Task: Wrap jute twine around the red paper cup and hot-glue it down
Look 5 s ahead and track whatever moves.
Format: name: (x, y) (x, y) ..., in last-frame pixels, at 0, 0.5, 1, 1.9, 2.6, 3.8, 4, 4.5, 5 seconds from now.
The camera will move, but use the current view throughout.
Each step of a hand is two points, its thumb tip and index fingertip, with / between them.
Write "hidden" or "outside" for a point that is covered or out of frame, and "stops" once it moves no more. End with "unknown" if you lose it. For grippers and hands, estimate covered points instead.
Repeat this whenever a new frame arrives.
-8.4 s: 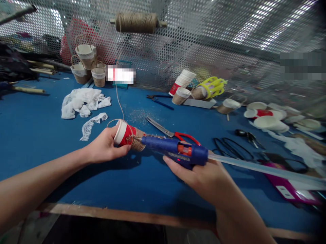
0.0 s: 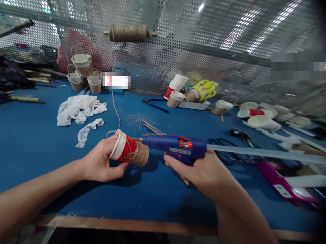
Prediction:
red paper cup partly wrapped in twine: (130, 150) (129, 145) (132, 149) (134, 157) (134, 162) (134, 161) (132, 152) (128, 141) (127, 142)
blue hot glue gun: (178, 147) (173, 123) (165, 121) hidden (169, 124) stops
strand of jute twine: (118, 115) (118, 115) (118, 115) (130, 115) (129, 121) (124, 124) (118, 112) stops
left hand: (128, 160)/(128, 164) (126, 155)/(129, 155) (130, 159)/(131, 161) (132, 170)/(131, 166) (133, 176)/(131, 177) (130, 171)/(127, 175) (125, 163)/(126, 171) (128, 146)/(131, 143) (128, 145)/(130, 143)
right hand: (166, 155)/(175, 170) (169, 127)/(172, 130) (160, 117)/(162, 125) (149, 125)/(154, 129) (141, 133)/(145, 136) (135, 135)/(138, 141) (144, 130)/(137, 140) (136, 146)/(138, 132) (134, 148)/(136, 133)

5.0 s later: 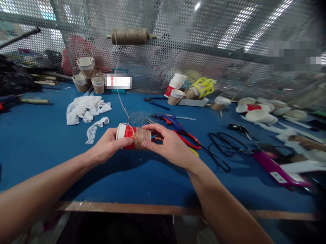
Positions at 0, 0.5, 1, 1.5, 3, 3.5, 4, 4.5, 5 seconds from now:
red paper cup partly wrapped in twine: (134, 138) (133, 138) (134, 138) (133, 139) (135, 134) (135, 136) (138, 137) (141, 135) (134, 137)
blue hot glue gun: (170, 121) (170, 121) (170, 121) (170, 121) (170, 121) (170, 121) (169, 119) (176, 119) (177, 123)
left hand: (135, 139)/(136, 138) (134, 141)/(135, 138) (134, 142)/(136, 139) (135, 139)/(137, 140) (137, 146)/(137, 140) (135, 149)/(136, 145) (134, 142)/(138, 148) (135, 133)/(144, 135) (138, 135)/(141, 139)
right hand: (141, 142)/(142, 129) (139, 143)/(141, 131) (139, 143)/(141, 131) (138, 144)/(140, 131) (143, 135)/(143, 127) (164, 116)/(160, 115) (168, 121)/(170, 119) (164, 124)/(162, 125) (162, 130)/(158, 134)

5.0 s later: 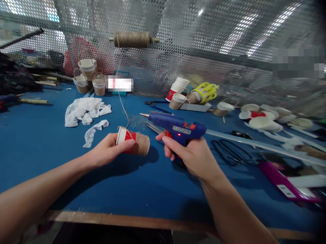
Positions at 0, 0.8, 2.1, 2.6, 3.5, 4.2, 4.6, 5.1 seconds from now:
blue hot glue gun: (178, 129) (172, 145) (172, 148) (176, 147) (181, 145) (185, 145) (182, 147) (172, 155)
left hand: (137, 141)/(140, 144) (128, 132)/(134, 140) (129, 130)/(137, 143) (127, 131)/(132, 148) (125, 136)/(122, 151) (124, 138)/(121, 155) (126, 134)/(121, 153) (128, 128)/(138, 141)
right hand: (162, 136)/(158, 140) (159, 153)/(164, 157) (161, 153)/(165, 160) (167, 151)/(162, 156) (167, 151)/(168, 156) (169, 154)/(180, 166) (169, 153)/(172, 161) (164, 159)/(162, 163)

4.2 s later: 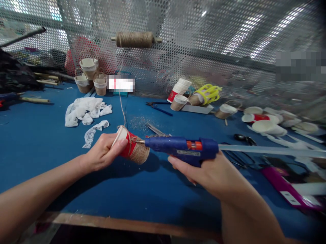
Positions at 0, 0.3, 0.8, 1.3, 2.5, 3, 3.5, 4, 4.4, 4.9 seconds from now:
red paper cup partly wrapped in twine: (132, 146) (132, 145) (130, 143) (129, 141) (134, 146) (137, 153) (140, 162) (139, 160) (139, 165) (140, 167)
blue hot glue gun: (186, 148) (183, 150) (173, 158) hidden (179, 126) (170, 122) (175, 128) stops
strand of jute twine: (123, 113) (123, 113) (123, 113) (123, 113) (123, 113) (123, 113) (125, 120) (145, 108) (140, 110) (138, 115)
left hand: (124, 140)/(120, 156) (126, 136)/(121, 155) (128, 129)/(138, 143) (128, 127)/(140, 140) (127, 141)/(129, 154) (132, 151)/(127, 165) (136, 158)/(126, 172) (139, 142)/(137, 160) (141, 145)/(136, 164) (138, 151)/(132, 172)
right hand: (170, 157)/(180, 170) (170, 156)/(173, 164) (164, 162)/(162, 165) unknown

